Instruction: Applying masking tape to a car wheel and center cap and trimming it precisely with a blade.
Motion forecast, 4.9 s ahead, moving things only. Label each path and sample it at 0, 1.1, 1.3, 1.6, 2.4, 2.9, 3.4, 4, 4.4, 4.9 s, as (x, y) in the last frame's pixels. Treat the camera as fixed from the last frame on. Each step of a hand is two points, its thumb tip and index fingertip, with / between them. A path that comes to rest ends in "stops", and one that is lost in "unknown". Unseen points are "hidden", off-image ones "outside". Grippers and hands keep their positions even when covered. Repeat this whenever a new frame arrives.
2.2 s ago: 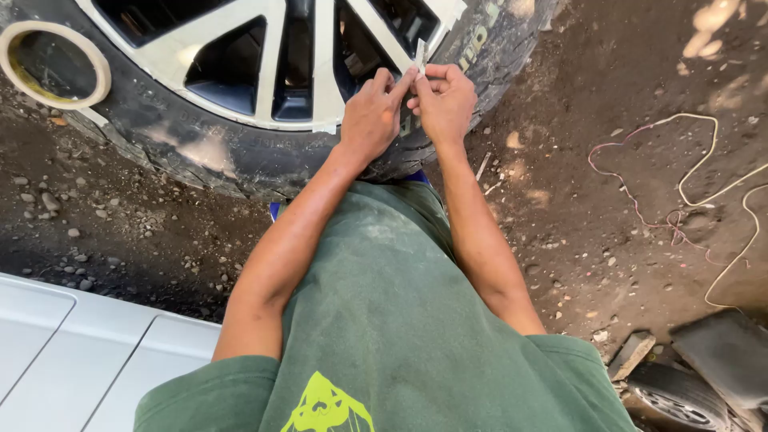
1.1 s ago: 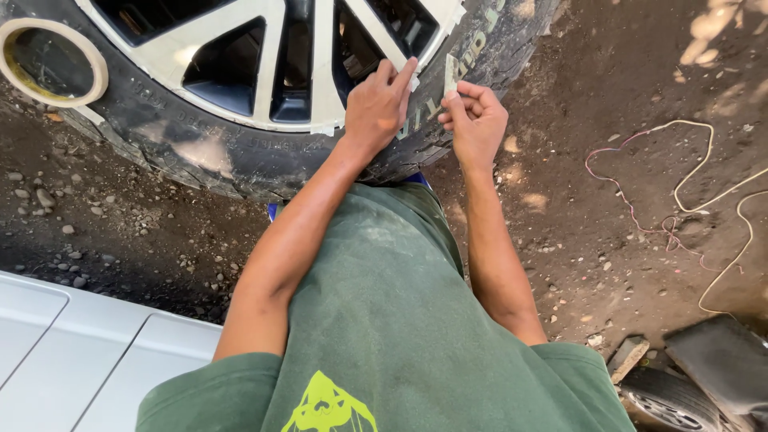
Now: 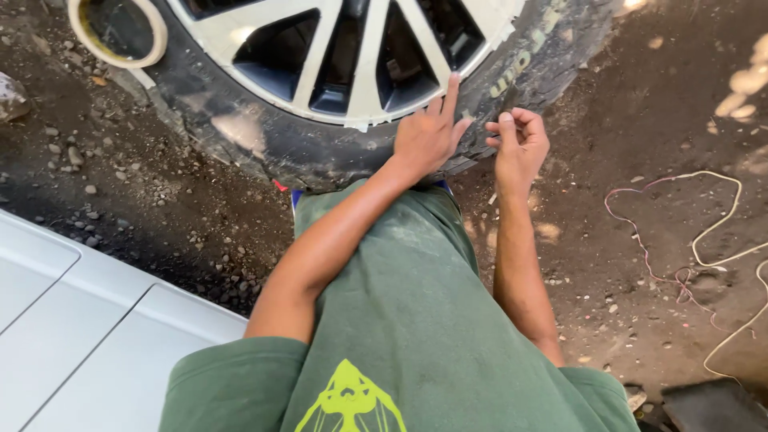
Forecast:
small metal cutter blade: (509, 102) (463, 139) (463, 138) (464, 137) (465, 147) (460, 147) (462, 138) (461, 145) (461, 142) (456, 137)
left hand: (469, 123)/(453, 73) (436, 162)/(461, 139) (437, 160)/(464, 137) (437, 160)/(463, 138) (434, 158)/(459, 129) stops
right hand: (507, 114)/(509, 111) (455, 149)/(466, 142) (454, 149)/(465, 142) (454, 148)/(464, 140) (459, 157)/(469, 156) (450, 156)/(457, 155) (451, 149)/(456, 149) (453, 155)/(458, 154) (456, 151)/(461, 151) (446, 148)/(451, 147)

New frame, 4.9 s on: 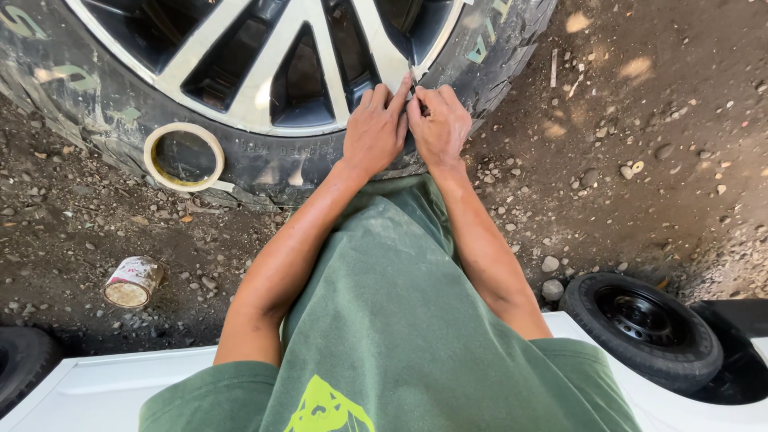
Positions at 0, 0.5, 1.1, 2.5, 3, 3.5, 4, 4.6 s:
small metal cutter blade: (413, 79) (412, 73) (412, 62) (444, 169) (533, 115) (459, 103) (440, 113) (416, 53)
left hand: (407, 116)/(407, 71) (407, 116)/(408, 72) (408, 116)/(408, 70) (341, 9)/(326, 33) (306, 115)/(298, 82) (339, 144)/(319, 120) (388, 111)/(357, 51) (177, 143)/(118, 121)
right hand: (414, 96)/(417, 92) (414, 92)/(416, 91) (413, 87)/(415, 83) (452, 183)/(448, 180) (526, 121)/(532, 120) (456, 111)/(478, 75) (439, 116)/(456, 83) (426, 61)/(433, 33)

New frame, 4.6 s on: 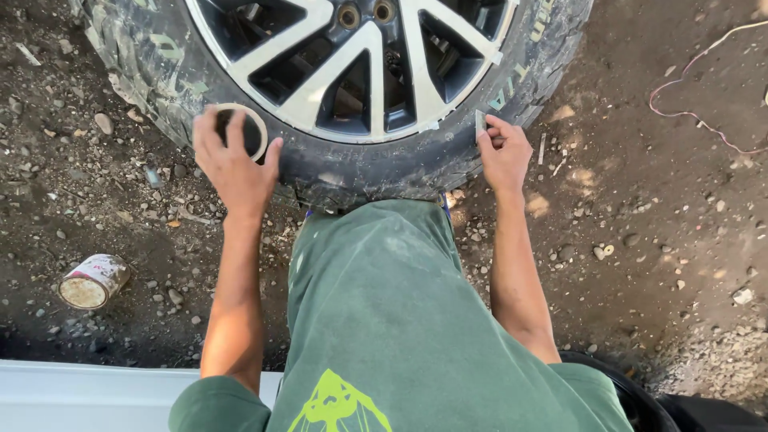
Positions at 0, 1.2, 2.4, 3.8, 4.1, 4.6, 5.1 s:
roll of masking tape: (236, 132) (411, 173) (429, 191) (431, 157) (429, 161) (425, 167) (437, 185)
left hand: (279, 143)/(245, 114) (416, 204)/(396, 152) (416, 194)/(416, 170) (418, 167)/(407, 149) (418, 172)/(408, 146) (406, 169)/(396, 151) (416, 173)/(416, 170)
right hand: (480, 132)/(489, 115) (414, 210)/(411, 191) (430, 208)/(424, 183) (415, 187)/(414, 154) (417, 187)/(415, 157) (418, 190)/(414, 164) (427, 176)/(429, 159)

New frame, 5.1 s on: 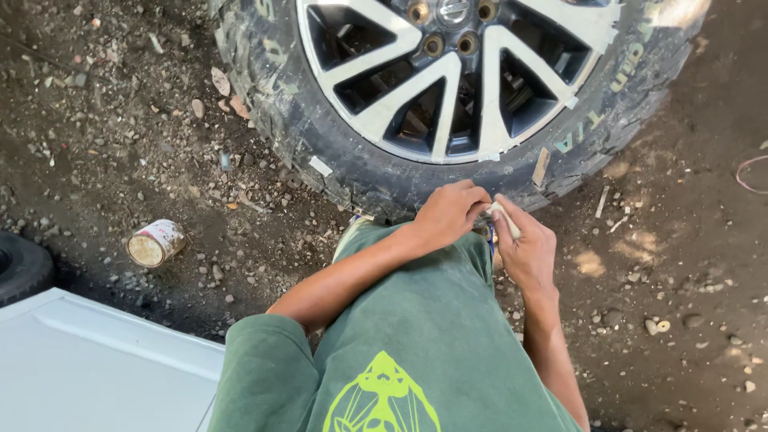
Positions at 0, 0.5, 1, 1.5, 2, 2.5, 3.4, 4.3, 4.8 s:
roll of masking tape: (503, 222) (518, 235) (545, 240) (527, 239) (536, 239) (530, 191) (539, 47) hidden hidden
small torn piece of masking tape: hidden hidden (499, 154) (500, 151) (510, 142) (524, 130) stops
left hand: (486, 205)/(487, 202) (502, 222)/(502, 219) (499, 153)/(503, 151) (507, 152)/(505, 147) (508, 134)/(492, 103) (527, 179)/(523, 159) (488, 45)/(489, 51) outside outside
right hand: (497, 212)/(503, 195) (512, 222)/(510, 220) (564, 234)/(553, 235) (544, 232)/(534, 233) (552, 233)/(542, 233) (532, 197)/(530, 175) (518, 41)/(530, 40) outside outside

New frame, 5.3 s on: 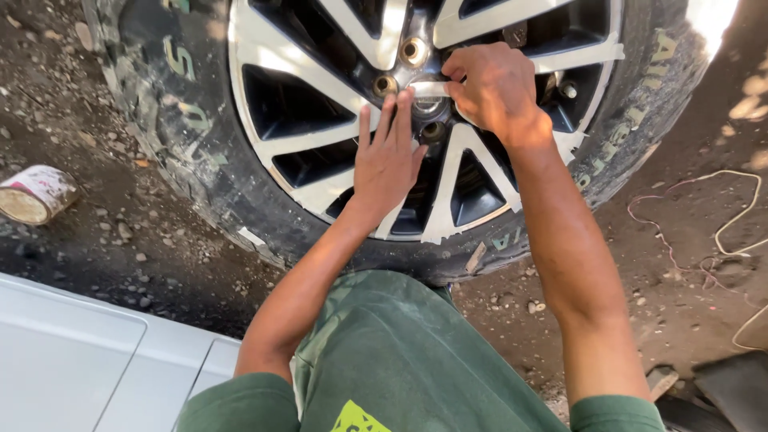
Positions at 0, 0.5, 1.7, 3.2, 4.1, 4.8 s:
roll of masking tape: hidden hidden (463, 134) (451, 104) (509, 113) (463, 129)
left hand: (422, 146)/(403, 93) (445, 123)/(424, 77) (414, 144)/(395, 112) (400, 104)/(387, 97) (447, 138)/(438, 93) (417, 128)/(414, 131)
right hand: (449, 82)/(450, 69) (441, 76)/(443, 67) (439, 137)/(441, 110) (436, 99)/(450, 87) (491, 97)/(489, 92) (445, 132)/(460, 122)

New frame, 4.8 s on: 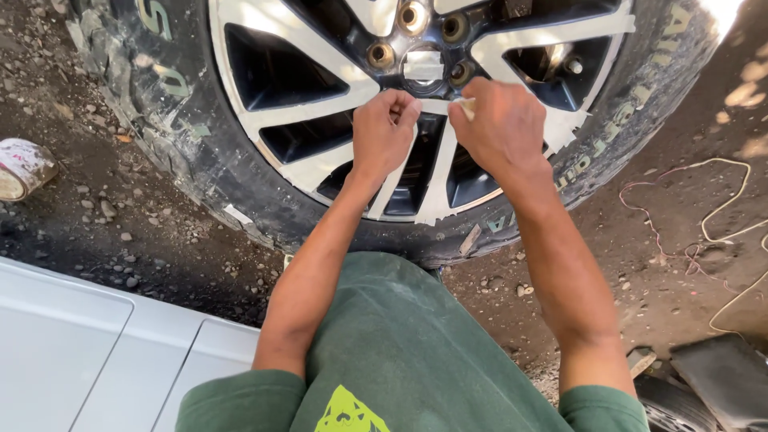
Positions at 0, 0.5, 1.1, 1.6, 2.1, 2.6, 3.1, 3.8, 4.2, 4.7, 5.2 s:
roll of masking tape: (466, 108) hidden hidden (543, 139) (572, 190) (564, 184) stops
small metal cutter blade: (470, 240) (470, 240) (470, 240) (470, 240) (470, 240) (470, 240) (451, 255) (454, 200) (327, 58) (316, 13) (318, 7)
left hand: (419, 104)/(415, 107) (412, 79)/(404, 86) (438, 121)/(433, 69) (450, 122)/(462, 76) (435, 110)/(443, 93) (438, 96)/(436, 89) (436, 109)/(442, 98) (441, 133)/(440, 100) (326, 34)/(321, 38) outside/(298, 7) outside/(298, 3)
right hand: (449, 108)/(464, 99) (444, 81)/(456, 86) (440, 72)/(444, 79) (549, 161)/(552, 148) (547, 223)/(560, 215) (467, 264)/(484, 254) (448, 266)/(464, 260) (455, 215)/(467, 204) (444, 71)/(451, 51) (421, 49)/(429, 31) (422, 34)/(428, 21)

